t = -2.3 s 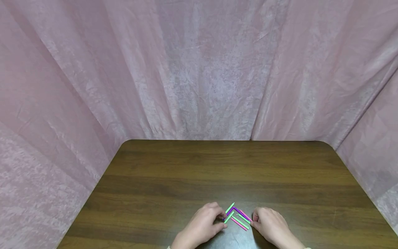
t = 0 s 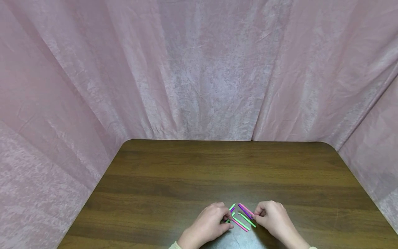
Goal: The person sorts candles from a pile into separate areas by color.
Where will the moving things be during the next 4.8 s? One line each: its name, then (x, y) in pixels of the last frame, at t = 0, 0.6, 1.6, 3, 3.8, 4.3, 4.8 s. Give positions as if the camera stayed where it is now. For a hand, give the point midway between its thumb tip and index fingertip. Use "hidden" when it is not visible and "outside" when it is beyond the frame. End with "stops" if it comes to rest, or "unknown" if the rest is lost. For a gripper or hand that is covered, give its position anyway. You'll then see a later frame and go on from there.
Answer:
pink candle: (247, 210) (246, 207) (241, 198) (236, 193) stops
right hand: (254, 217) (250, 210) (245, 198) (240, 192) stops

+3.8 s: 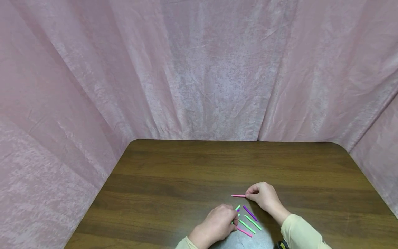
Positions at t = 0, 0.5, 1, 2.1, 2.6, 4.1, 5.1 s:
pink candle: (244, 232) (246, 231) (244, 228) (237, 205) (239, 199) (238, 194) (238, 194)
left hand: (233, 227) (233, 228) (234, 225) (227, 204) (228, 198) (229, 192) (229, 193)
right hand: (245, 195) (244, 196) (244, 195) (251, 208) (254, 216) (256, 227) (259, 228)

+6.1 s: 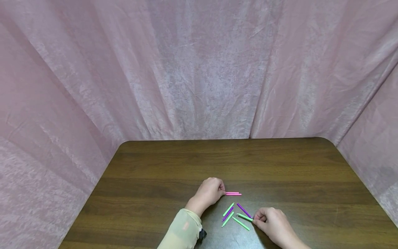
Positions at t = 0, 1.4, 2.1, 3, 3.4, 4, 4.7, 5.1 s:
green candle: (245, 217) (246, 218) (248, 216) (253, 209) (256, 206) (258, 204) stops
left hand: (222, 192) (220, 192) (223, 199) (229, 210) (231, 215) (232, 218) stops
right hand: (252, 222) (253, 221) (254, 217) (260, 209) (262, 206) stops

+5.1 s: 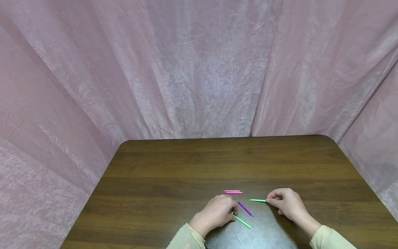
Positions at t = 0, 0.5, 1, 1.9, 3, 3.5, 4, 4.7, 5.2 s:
green candle: (243, 222) (243, 222) (243, 222) (245, 221) (246, 208) (250, 205) (253, 204) (257, 203) (259, 203)
left hand: (233, 218) (232, 217) (233, 217) (232, 218) (236, 207) (239, 204) (243, 202) (247, 201) (247, 201)
right hand: (264, 201) (264, 201) (264, 201) (264, 201) (258, 212) (252, 220) (248, 225) stops

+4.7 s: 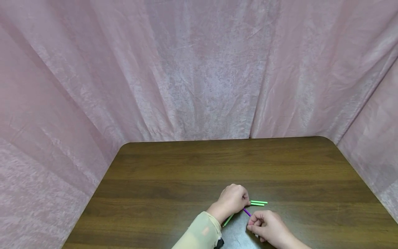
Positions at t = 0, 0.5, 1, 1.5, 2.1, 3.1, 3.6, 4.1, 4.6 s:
left hand: (247, 203) (246, 203) (247, 202) (247, 202) (247, 201) (239, 206) (232, 209) (227, 212) (223, 212)
right hand: (246, 227) (245, 228) (244, 228) (243, 228) (241, 227) (238, 222) (237, 217) (233, 214) (232, 214)

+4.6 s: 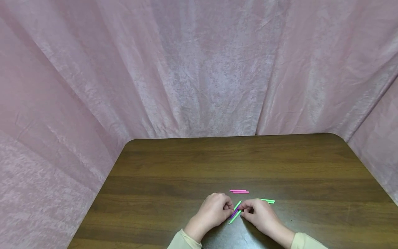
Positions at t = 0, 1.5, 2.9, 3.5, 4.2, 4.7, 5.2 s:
green candle: (235, 217) (235, 216) (247, 213) (257, 209) (266, 204) stops
right hand: (238, 212) (241, 217) (252, 214) (264, 210) (270, 205) stops

